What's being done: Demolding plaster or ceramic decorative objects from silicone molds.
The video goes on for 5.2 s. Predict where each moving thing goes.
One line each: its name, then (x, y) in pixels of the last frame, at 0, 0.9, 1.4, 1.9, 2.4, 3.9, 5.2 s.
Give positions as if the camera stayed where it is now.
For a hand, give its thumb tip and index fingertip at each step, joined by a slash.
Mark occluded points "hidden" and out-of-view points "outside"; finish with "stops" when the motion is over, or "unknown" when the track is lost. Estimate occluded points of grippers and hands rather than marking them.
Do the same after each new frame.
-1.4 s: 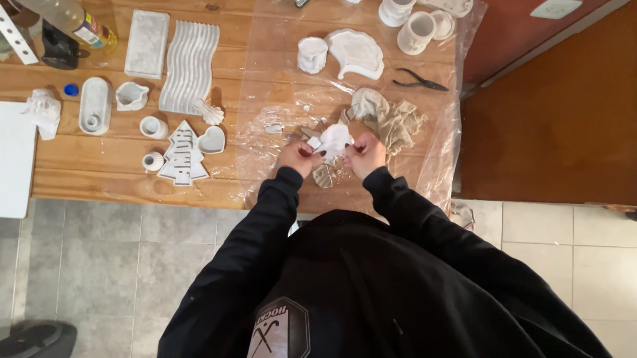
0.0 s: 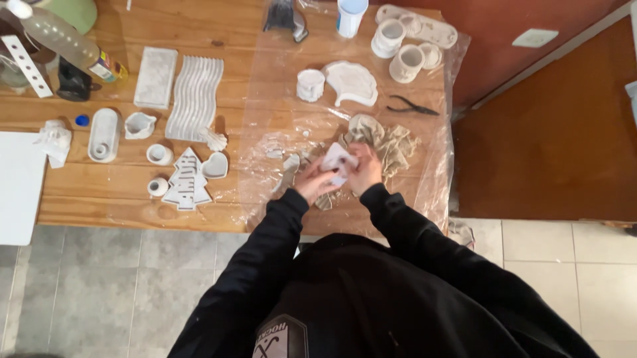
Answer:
white silicone mold: (338, 163) (331, 177) (334, 187) (338, 179) (336, 172) (335, 164) (326, 161)
left hand: (330, 171)/(328, 153) (338, 170)/(337, 163) (327, 175)/(335, 165) (337, 176)/(336, 175) (331, 173)/(323, 154) (325, 165)/(325, 162) (302, 160)/(312, 154)
right hand: (349, 161)/(350, 150) (339, 170)/(333, 154) (342, 180)/(340, 168) (345, 171)/(351, 168) (342, 175)/(346, 169) (350, 144)/(345, 149) (350, 149)/(342, 148)

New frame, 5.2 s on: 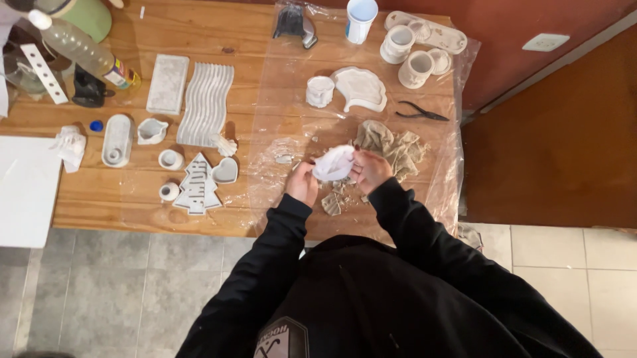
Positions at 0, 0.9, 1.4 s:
white silicone mold: (333, 163) (349, 164) (358, 171)
left hand: (310, 163)/(320, 156) (322, 160)/(332, 158) (349, 160)/(348, 156)
right hand: (357, 151)/(350, 151) (362, 149)/(340, 151) (367, 171)/(366, 163)

